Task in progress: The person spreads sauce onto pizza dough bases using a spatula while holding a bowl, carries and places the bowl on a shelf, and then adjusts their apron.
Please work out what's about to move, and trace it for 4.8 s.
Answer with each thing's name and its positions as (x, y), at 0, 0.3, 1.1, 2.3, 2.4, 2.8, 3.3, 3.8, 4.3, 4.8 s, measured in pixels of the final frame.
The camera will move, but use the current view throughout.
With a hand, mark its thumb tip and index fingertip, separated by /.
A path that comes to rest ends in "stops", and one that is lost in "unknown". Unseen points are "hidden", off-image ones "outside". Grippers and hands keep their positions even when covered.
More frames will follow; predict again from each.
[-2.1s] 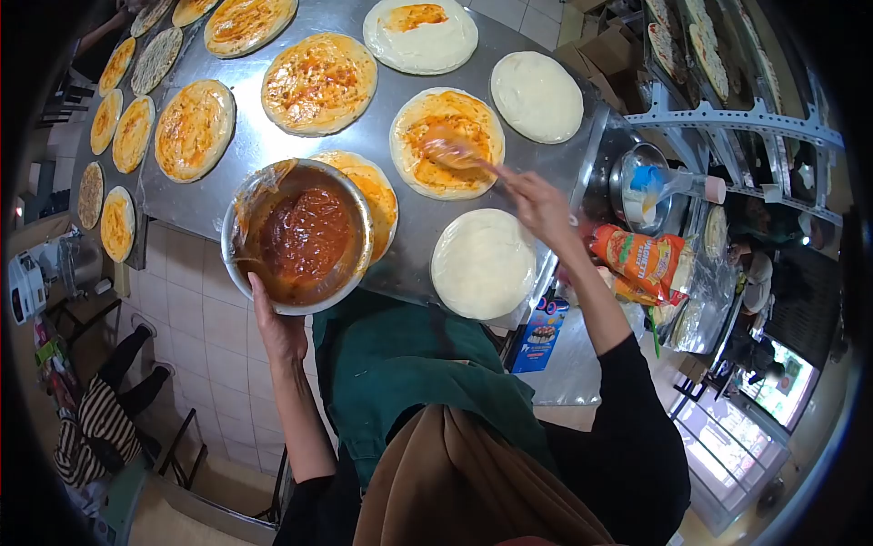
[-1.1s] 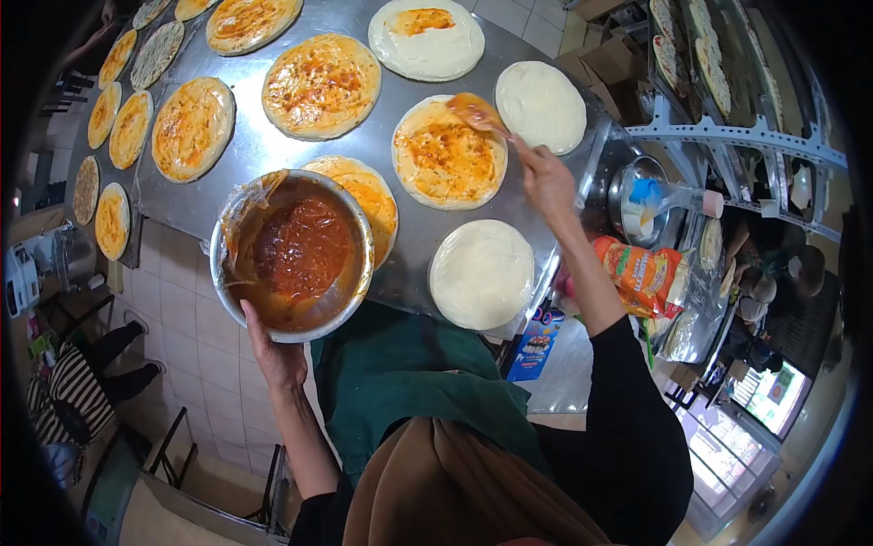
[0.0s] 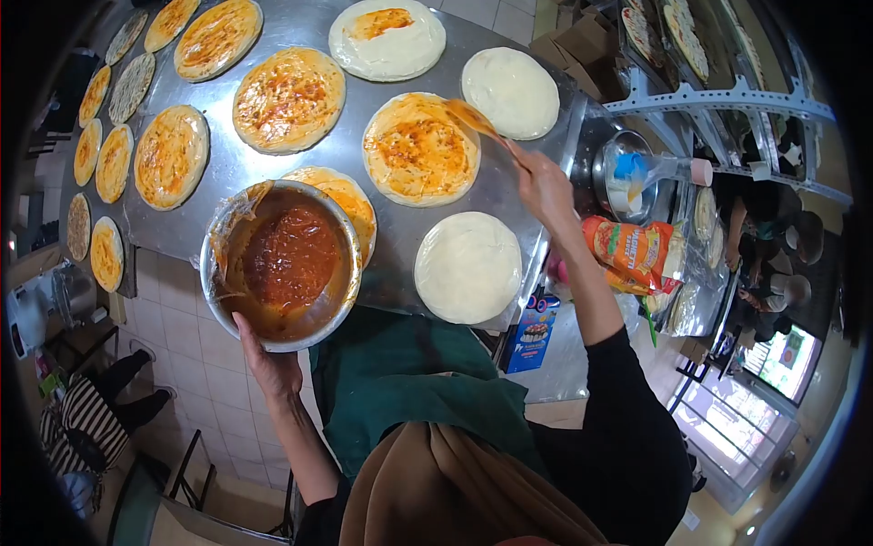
steel bowl of red sauce: (281, 265) hidden hidden (306, 243) (318, 231) (367, 192) (341, 152) (268, 131) (242, 139) (233, 148)
sauce-coated spatula with purple handle: (491, 132) (518, 179) (516, 191) (522, 199) (504, 197) (422, 230) (380, 208) (425, 39) (392, 51) (385, 28)
right hand: (518, 164)/(508, 140) (538, 206)/(533, 183) (546, 221)/(532, 197) (554, 234)/(546, 216) (561, 241)/(548, 217) (489, 241)/(467, 225) (427, 226)/(412, 238) (451, 68)/(445, 59) (421, 80)/(414, 66) (399, 57)/(399, 42)

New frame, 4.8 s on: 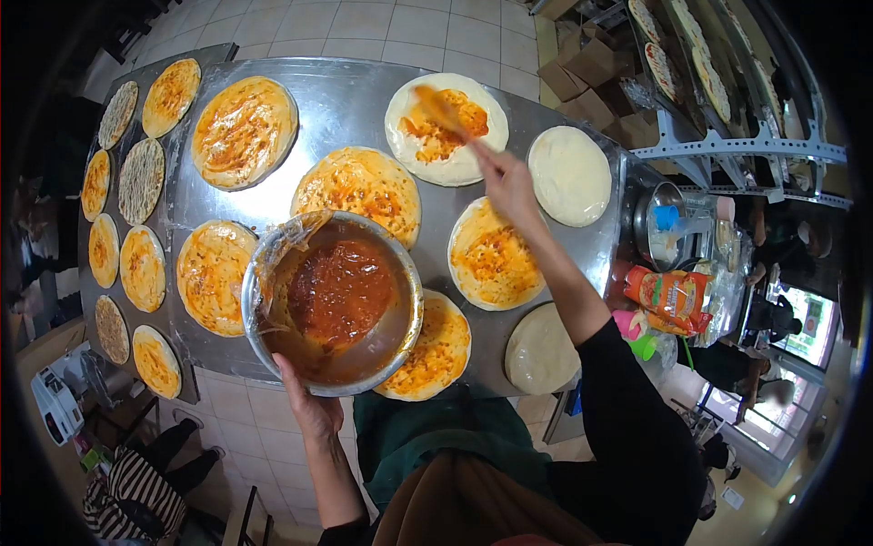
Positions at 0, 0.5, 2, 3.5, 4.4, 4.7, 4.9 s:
steel bowl of red sauce: (333, 303) hidden hidden (370, 313) hidden hidden hidden
sauce-coated spatula with purple handle: (454, 126) (418, 140) (486, 121) (528, 156) (521, 207) (512, 197) (516, 174)
right hand: (477, 164)/(471, 143) (461, 162)/(450, 142) (520, 146)/(514, 126) (550, 185)/(546, 168) (548, 236)/(543, 215) (535, 234)/(529, 212) (541, 210)/(533, 185)

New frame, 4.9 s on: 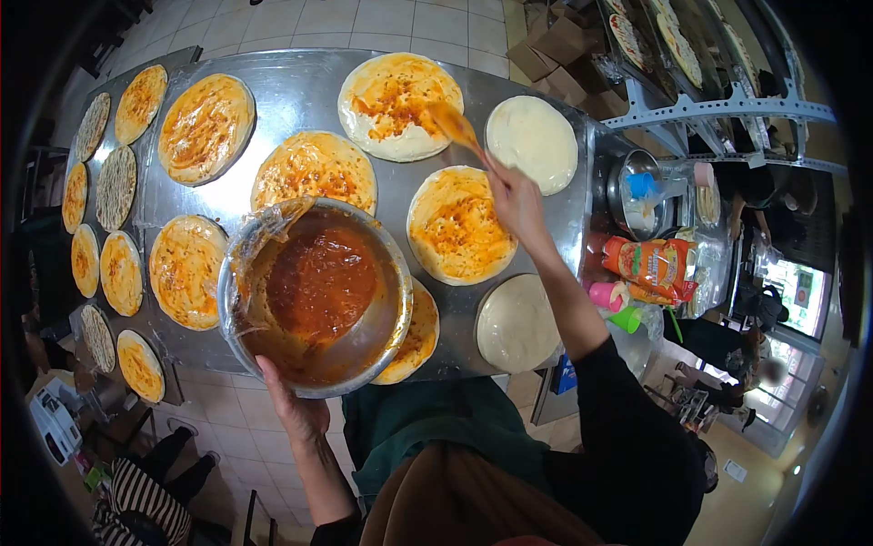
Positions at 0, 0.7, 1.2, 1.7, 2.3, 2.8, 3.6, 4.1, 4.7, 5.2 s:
steel bowl of red sauce: hidden hidden (309, 301) (308, 308) hidden hidden (287, 309) (284, 311) (288, 310) (288, 287)
sauce-coated spatula with purple handle: (469, 142) (470, 163) (452, 188) (469, 148) (415, 161) (407, 124) (379, 102) (432, 53) (434, 54) (395, 89)
right hand: (497, 176)/(488, 151) (492, 204)/(486, 178) (480, 222)/(474, 202) (503, 183)/(485, 160) (453, 186)/(441, 166) (439, 151)/(428, 132) (409, 125)/(402, 111) (455, 79)/(445, 66) (458, 76)/(450, 62) (423, 106)/(412, 92)

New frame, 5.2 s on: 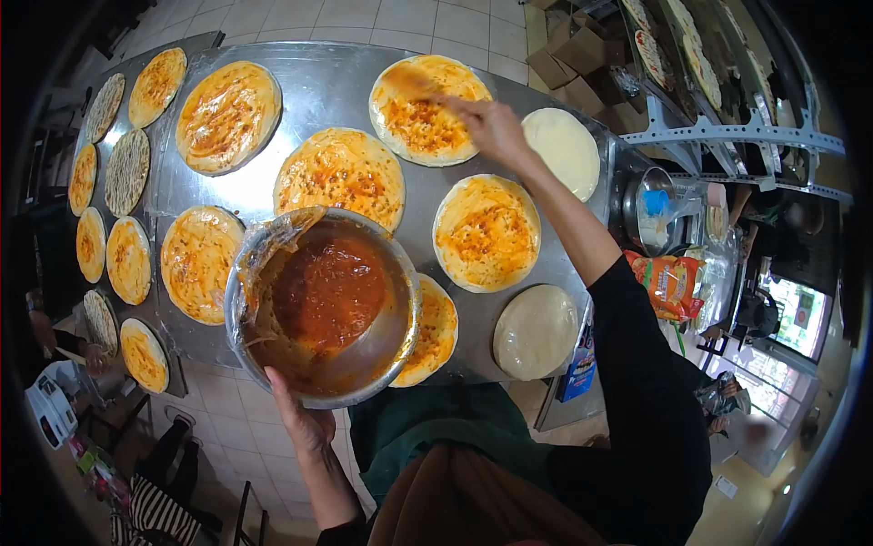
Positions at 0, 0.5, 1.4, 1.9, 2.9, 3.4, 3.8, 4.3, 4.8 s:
steel bowl of red sauce: (317, 289) (320, 265) (329, 246) (327, 258) (324, 281) (324, 284) (324, 287) hidden hidden
sauce-coated spatula with purple handle: (431, 93) (414, 212) (473, 93) (425, 119) (478, 51) (436, 75) (442, 77) (487, 85) (530, 150)
right hand: (458, 113)/(448, 98) (490, 225)/(456, 201) (502, 121)/(490, 109) (458, 140)/(445, 125) (510, 72)/(487, 50) (478, 99)/(457, 78) (479, 102)/(462, 80) (514, 110)/(505, 93) (555, 180)/(544, 163)

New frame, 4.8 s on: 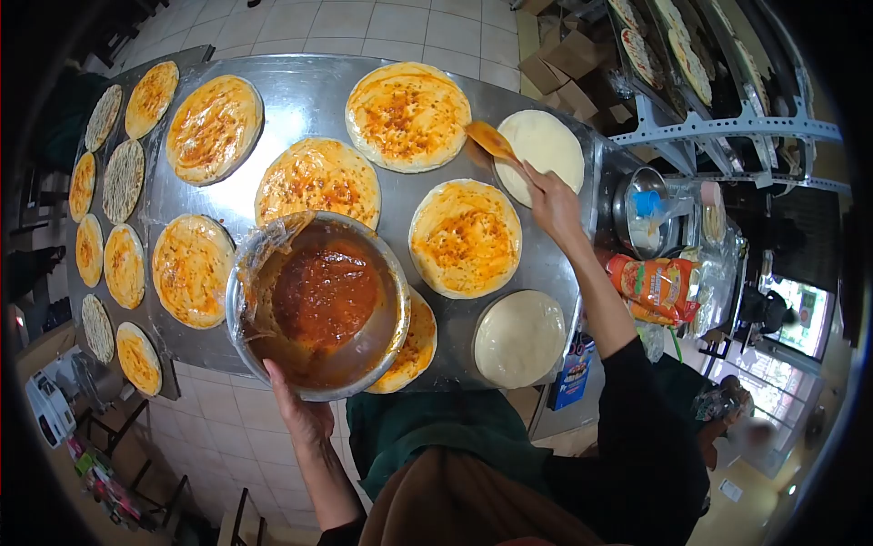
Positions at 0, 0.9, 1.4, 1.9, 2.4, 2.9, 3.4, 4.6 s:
steel bowl of red sauce: hidden hidden (372, 362) (417, 373) (465, 370) (537, 271) (496, 305) hidden
sauce-coated spatula with purple handle: (506, 153) (452, 143) (492, 182) (481, 361) (492, 400) (605, 254) (562, 203) (545, 176)
right hand: (533, 182)/(521, 165) (490, 161)/(468, 142) (526, 200)/(517, 186) (551, 355)/(525, 350) (535, 414)/(519, 417) (627, 292)/(608, 288) (586, 231)/(579, 211) (569, 198)/(557, 183)

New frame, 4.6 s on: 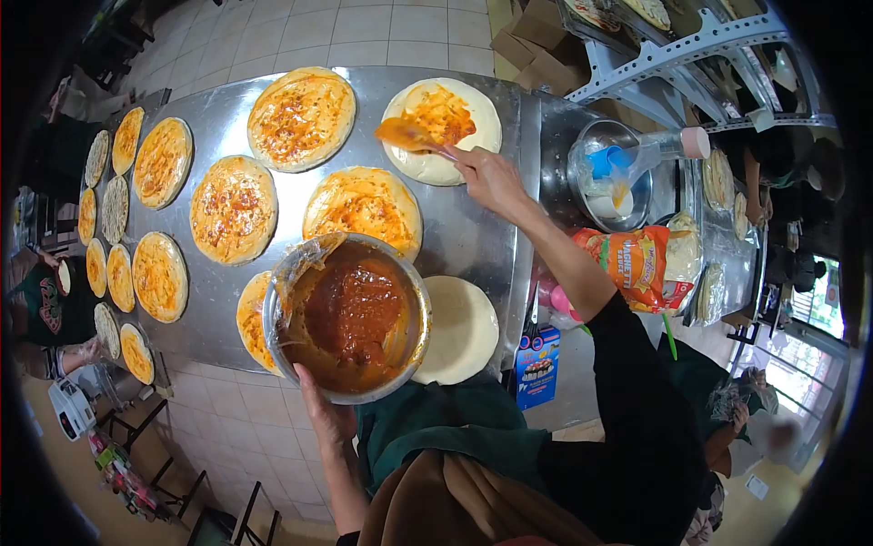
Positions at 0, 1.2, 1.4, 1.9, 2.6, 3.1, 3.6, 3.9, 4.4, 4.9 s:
steel bowl of red sauce: hidden (360, 320) (360, 323) (359, 326) (359, 331) (362, 330) (357, 328) (355, 332) (351, 340) (344, 342)
sauce-coated spatula with purple handle: (428, 145) (503, 128) (498, 136) (497, 112) (518, 136) (530, 136) (521, 137) (505, 219) (499, 181) (459, 209)
right hand: (463, 164)/(447, 150) (530, 158)/(522, 139) (528, 172)/(517, 150) (528, 142)/(521, 122) (541, 166)/(534, 143) (557, 170)/(546, 147) (542, 174)/(537, 152) (528, 249)/(524, 227) (517, 218)/(513, 195) (490, 229)/(478, 208)

